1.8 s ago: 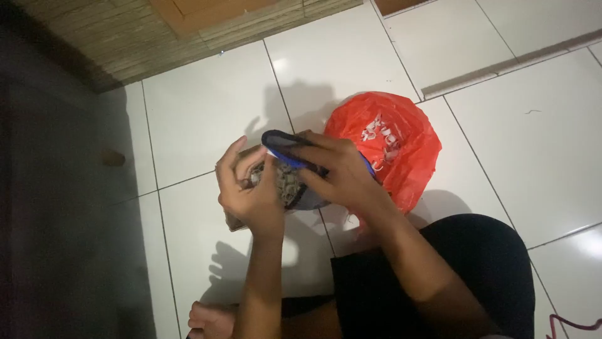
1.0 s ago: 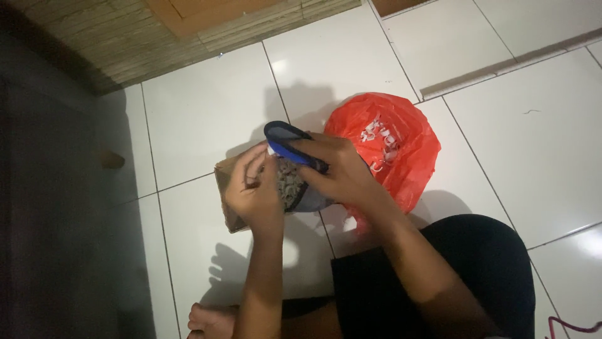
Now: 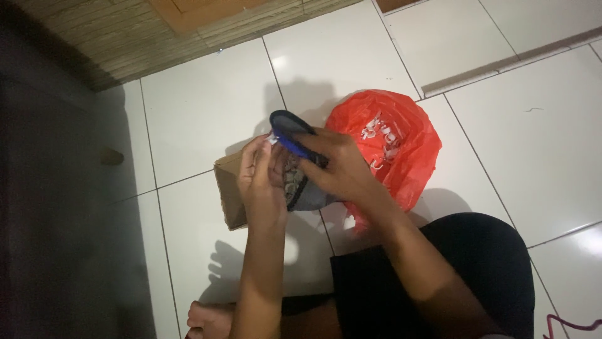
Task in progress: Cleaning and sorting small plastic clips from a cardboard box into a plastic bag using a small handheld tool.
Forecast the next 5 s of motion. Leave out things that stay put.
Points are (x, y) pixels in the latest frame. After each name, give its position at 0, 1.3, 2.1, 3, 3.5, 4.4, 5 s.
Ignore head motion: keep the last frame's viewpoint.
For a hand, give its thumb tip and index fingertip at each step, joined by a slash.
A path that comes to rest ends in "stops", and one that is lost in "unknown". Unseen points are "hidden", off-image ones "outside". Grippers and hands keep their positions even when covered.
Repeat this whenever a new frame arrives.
blue and gray cloth with black trim: (309, 159) (319, 157) (524, 128) (508, 117) (360, 158) (329, 177) (307, 178)
small white plastic clip: hidden hidden hidden (389, 184) (303, 152) (279, 157) (265, 156)
left hand: (266, 144)/(270, 136) (256, 144)/(261, 136) (410, 225)/(374, 184) (392, 188)/(391, 178) (290, 152)/(278, 142) (269, 154)/(270, 143) (259, 154)/(250, 141)
right hand: (294, 159)/(287, 140) (306, 158)/(305, 137) outside/(587, 116) (533, 82)/(547, 67) (350, 164)/(338, 140) (305, 180)/(295, 160) (296, 157)/(284, 157)

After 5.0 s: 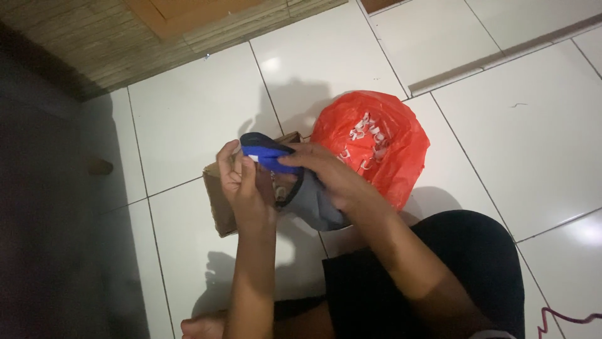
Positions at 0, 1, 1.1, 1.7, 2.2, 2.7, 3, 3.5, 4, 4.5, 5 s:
blue and gray cloth with black trim: (295, 179) (291, 179) (290, 177) (290, 178) (295, 174) (310, 160) (303, 165) (300, 168) (302, 165) stops
small white plastic clip: (252, 158) (247, 147) (247, 149) (251, 148) (258, 151) (273, 144) (272, 148) (271, 153) (265, 148) stops
left hand: (245, 156)/(237, 143) (241, 147)/(236, 147) (241, 150)/(240, 146) (244, 152)/(251, 153) (256, 151)/(261, 144) (282, 154)/(256, 132) (279, 156)/(263, 138) (279, 156)/(259, 140) (265, 152)/(244, 141) stops
right hand: (283, 158)/(272, 159) (269, 179)/(260, 162) (270, 182)/(260, 165) (272, 177)/(266, 159) (278, 165)/(269, 158) (294, 152)/(286, 140) (286, 162)/(279, 147) (286, 163)/(277, 153) (287, 163)/(282, 150) (299, 157)/(289, 144) (294, 160)/(286, 149)

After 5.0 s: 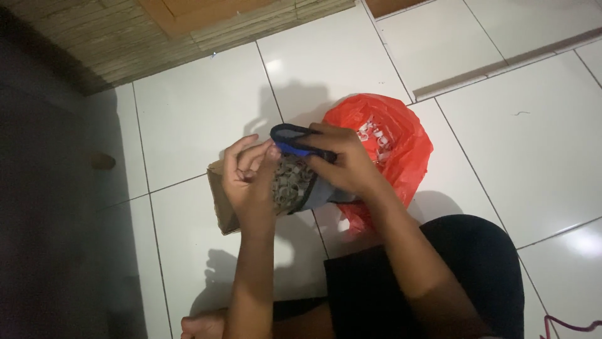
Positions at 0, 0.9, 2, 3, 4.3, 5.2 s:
small white plastic clip: (275, 145) (280, 145) (287, 147) (282, 146) stops
left hand: (275, 150)/(254, 137) (274, 148)/(252, 141) (279, 149)/(258, 140) (287, 153)/(265, 133) (278, 152)/(266, 136) (282, 151)/(275, 145)

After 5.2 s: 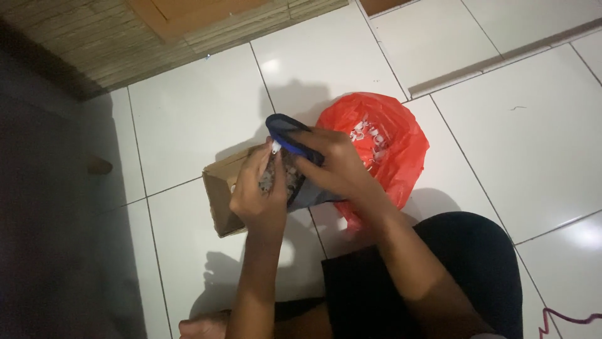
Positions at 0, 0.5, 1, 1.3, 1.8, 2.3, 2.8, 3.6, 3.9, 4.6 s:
blue and gray cloth with black trim: (307, 159) (307, 160) (464, 120) (524, 131) (519, 128) (497, 119) (482, 120) (307, 174) (301, 178) (300, 177)
small white plastic clip: hidden hidden hidden hidden hidden hidden (377, 177) (274, 163) (263, 160) (263, 157)
left hand: (276, 153)/(268, 147) (273, 153)/(268, 149) (275, 185)/(269, 167) (347, 180)/(349, 169) (353, 191)/(349, 176) (356, 195)/(356, 191) (379, 187)/(378, 166) (270, 166)/(267, 160) (263, 166)/(262, 161) (260, 160)/(260, 159)
right hand: (290, 161)/(286, 142) (291, 154)/(287, 138) (486, 76)/(487, 70) (601, 134)/(555, 147) (580, 105)/(565, 113) (525, 92)/(536, 77) (507, 96)/(516, 82) (297, 184)/(286, 164) (285, 190)/(273, 167) (289, 186)/(275, 169)

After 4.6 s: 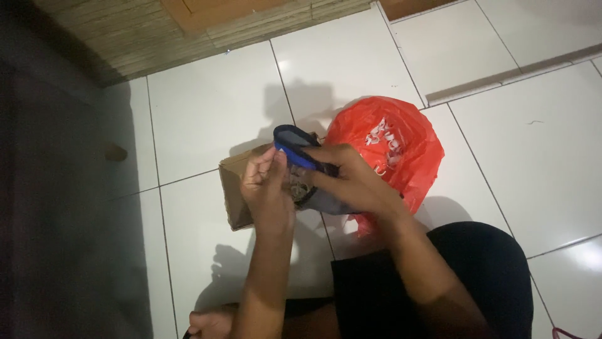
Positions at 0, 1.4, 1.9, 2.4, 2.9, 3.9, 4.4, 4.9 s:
blue and gray cloth with black trim: (317, 172) (308, 172) (317, 174) (313, 174) (316, 169) (307, 172) (304, 167) (311, 169)
small white plastic clip: (280, 151) (274, 150) (276, 147) (278, 150) (264, 144) (265, 147) (274, 146) (273, 152)
left hand: (277, 154)/(277, 153) (273, 153)/(269, 155) (275, 150)/(269, 155) (277, 150)/(268, 140) (251, 145)/(261, 140) (261, 153)/(264, 144) (266, 153)/(270, 145) (267, 150)/(273, 142)
right hand: (306, 180)/(293, 162) (295, 178)/(283, 167) (297, 174)/(291, 156) (306, 162)/(294, 151) (306, 163)/(298, 148) (294, 170)/(282, 151) (293, 166)/(283, 146) (298, 163)/(292, 145)

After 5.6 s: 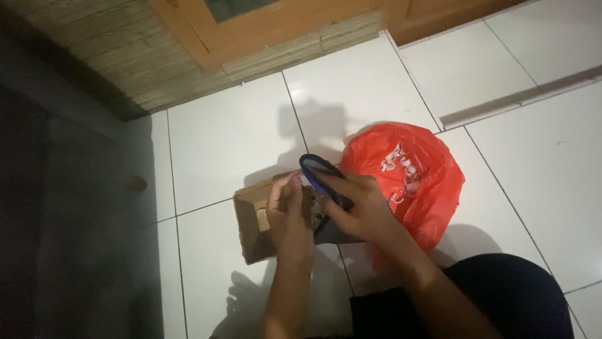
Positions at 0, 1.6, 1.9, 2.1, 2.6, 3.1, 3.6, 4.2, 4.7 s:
blue and gray cloth with black trim: (334, 200) (430, 177) (409, 189) (421, 201) (413, 200) (416, 199) (390, 195) (348, 200) (334, 210)
small white plastic clip: hidden hidden hidden hidden hidden (383, 177) (363, 190) (315, 187) (301, 188)
left hand: (295, 183)/(298, 179) outside/(392, 332) unknown
right hand: (320, 197)/(311, 177) (429, 155)/(438, 152) (389, 175)/(396, 168) (377, 187)/(389, 175) (378, 188)/(384, 178) (385, 175)/(397, 164) (376, 204)/(384, 178) (327, 207)/(326, 191) (327, 196)/(319, 195)

